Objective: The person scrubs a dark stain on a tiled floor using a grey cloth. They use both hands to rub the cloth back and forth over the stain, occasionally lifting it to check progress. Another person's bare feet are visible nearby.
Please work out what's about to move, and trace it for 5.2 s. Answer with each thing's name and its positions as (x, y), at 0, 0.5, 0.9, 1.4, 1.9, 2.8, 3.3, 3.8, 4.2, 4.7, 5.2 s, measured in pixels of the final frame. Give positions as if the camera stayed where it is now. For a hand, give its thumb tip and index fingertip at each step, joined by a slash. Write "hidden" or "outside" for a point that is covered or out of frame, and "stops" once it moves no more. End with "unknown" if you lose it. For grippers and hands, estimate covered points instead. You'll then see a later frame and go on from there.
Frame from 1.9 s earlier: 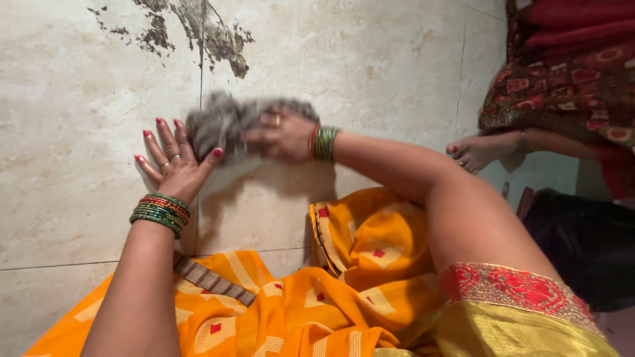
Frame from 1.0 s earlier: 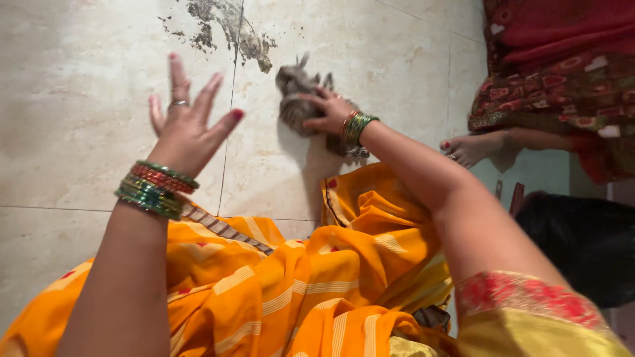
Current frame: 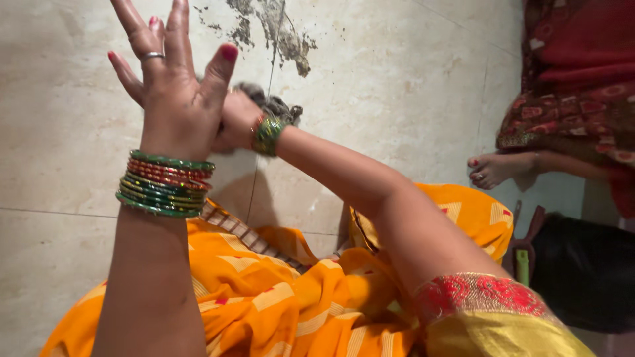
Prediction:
grey cloth: (248, 107) (328, 175) (264, 158) (246, 66) (280, 163) (254, 52) (255, 91) stops
left hand: (234, 53)/outside (234, 70)/(181, 12) (230, 56)/outside (209, 53)/(152, 5) (216, 52)/outside (211, 61)/(150, 15) (258, 154)/(202, 103) (263, 196)/(215, 158) (272, 211)/(221, 171) (281, 238)/(230, 212) (254, 204)/(208, 174)
right hand: (205, 138)/(187, 107) (343, 203)/(325, 207) (281, 181)/(253, 172) (238, 87)/(220, 41) (284, 198)/(265, 177) (245, 72)/(231, 21) outside (302, 214)/(304, 184) (303, 209)/(304, 181) unknown

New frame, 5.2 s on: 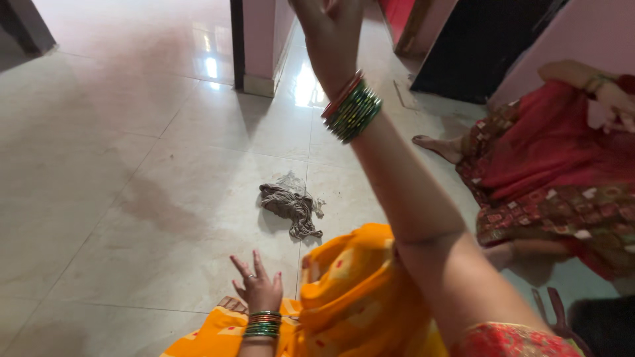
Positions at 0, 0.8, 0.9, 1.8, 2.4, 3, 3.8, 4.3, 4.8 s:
grey cloth: (292, 207) (292, 207) (292, 207) (292, 207) (271, 204) (270, 200) (256, 201) (253, 194) (245, 220)
left hand: (279, 274)/(253, 251) (308, 329)/(306, 312) (297, 354)/(294, 326) (299, 307)/(292, 306) (322, 298)/(315, 291) (189, 179)/(186, 174) (132, 183)/(130, 179) (124, 187)/(116, 182) (125, 189)/(110, 188)
right hand: outside (310, 196)/(298, 169) (305, 196)/(296, 170) (317, 223)/(306, 206) (292, 244)/(285, 229) (272, 249)/(268, 243) (200, 231)/(186, 216) (227, 217)/(214, 216) (168, 248)/(156, 237)

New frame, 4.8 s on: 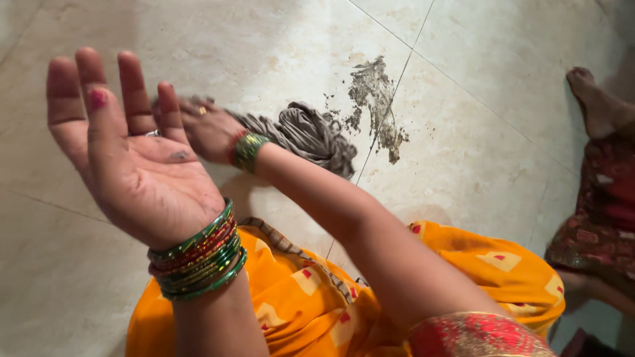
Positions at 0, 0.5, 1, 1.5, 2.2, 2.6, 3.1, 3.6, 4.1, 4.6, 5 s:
grey cloth: (293, 132) (325, 143) (329, 156) (261, 141) (291, 148) (273, 160) (186, 76) (275, 89) (355, 100) (337, 156) (351, 146)
left hand: (104, 111)/(62, 75) (88, 112)/(51, 83) outside (64, 130)/(29, 95) (108, 149)/(89, 115) (118, 144)/(97, 115) (174, 137)/(146, 110) (195, 145)/(167, 118) (222, 141)/(197, 121) (279, 162)/(251, 142) (338, 153)/(318, 133)
right hand: (177, 142)/(158, 115) (309, 67)/(306, 43) (270, 146)/(246, 130) (151, 129)/(123, 112) (284, 81)/(295, 35) (233, 115)/(215, 80) outside unknown

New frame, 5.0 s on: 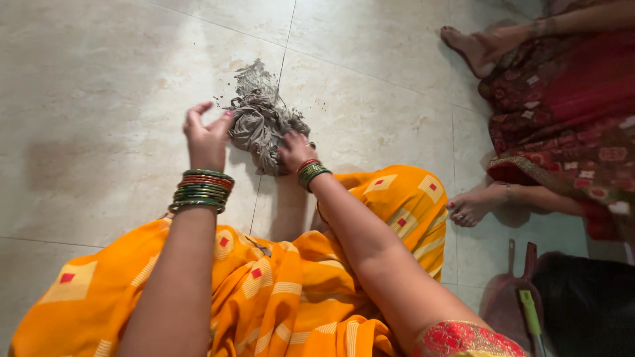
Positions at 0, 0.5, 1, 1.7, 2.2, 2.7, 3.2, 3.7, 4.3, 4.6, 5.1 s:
grey cloth: (266, 129) (251, 121) (257, 134) (256, 124) (255, 123) (256, 137) (246, 135) (245, 127) (259, 131) (262, 132) (260, 150)
left hand: (228, 117)/(211, 109) (266, 167)/(257, 146) (266, 174)/(256, 145) (250, 171)/(239, 141) (245, 161)/(232, 131) (242, 160)/(226, 127) (236, 155)/(220, 122) (235, 156)/(220, 125) (232, 163)/(221, 140) (232, 163)/(221, 142) (217, 164)/(219, 147)
right hand: (281, 147)/(290, 129) (264, 128)/(272, 106) (282, 159)/(282, 138) (274, 148)/(276, 127) (275, 154)/(280, 137) (270, 193)/(284, 149) (236, 182)/(254, 148) (249, 168)/(241, 146) (284, 122)/(286, 111) (247, 161)/(246, 140) (251, 171)/(249, 167)

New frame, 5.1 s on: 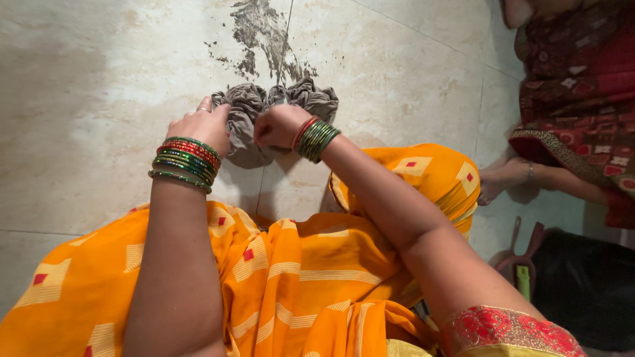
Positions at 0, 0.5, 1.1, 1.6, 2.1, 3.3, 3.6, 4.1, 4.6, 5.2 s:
grey cloth: (270, 117) (284, 104) (255, 105) (255, 93) (253, 81) (257, 100) (261, 107) (266, 116) (258, 98) (264, 110)
left hand: (221, 131)/(223, 110) (235, 116)/(237, 114) (221, 97)/(192, 53) (226, 95)/(192, 45) (228, 94)/(195, 41) (237, 98)/(210, 45) (238, 98)/(210, 44) (234, 101)/(205, 45) (238, 99)/(212, 45) (238, 102)/(214, 48)
right hand: (259, 141)/(257, 136) (335, 30)/(324, 25) (243, 103)/(255, 70) (237, 108)/(259, 70) (221, 61)/(246, 30) (244, 124)/(261, 79) (237, 110)/(254, 69) (247, 151)/(261, 103) (226, 87)/(239, 48) (236, 104)/(249, 59)

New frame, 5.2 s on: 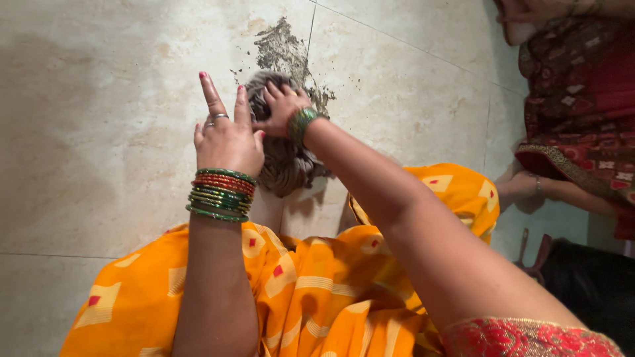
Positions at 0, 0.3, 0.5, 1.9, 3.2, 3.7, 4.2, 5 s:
grey cloth: (281, 134) (281, 130) (286, 142) (287, 131) (285, 133) (285, 129) (266, 121) (290, 147)
left hand: (260, 133)/(238, 82) (259, 133)/(236, 81) (260, 133)/(238, 83) (259, 134)/(239, 85) (261, 142)/(245, 95) (259, 140)/(242, 93) (259, 141)/(241, 94) (261, 151)/(245, 104)
right hand: (254, 130)/(266, 85) (257, 139)/(267, 92) (268, 168)/(277, 120) (263, 155)/(278, 111) (260, 144)/(275, 99) (252, 134)/(266, 93) (224, 105)/(241, 66) (253, 153)/(262, 110)

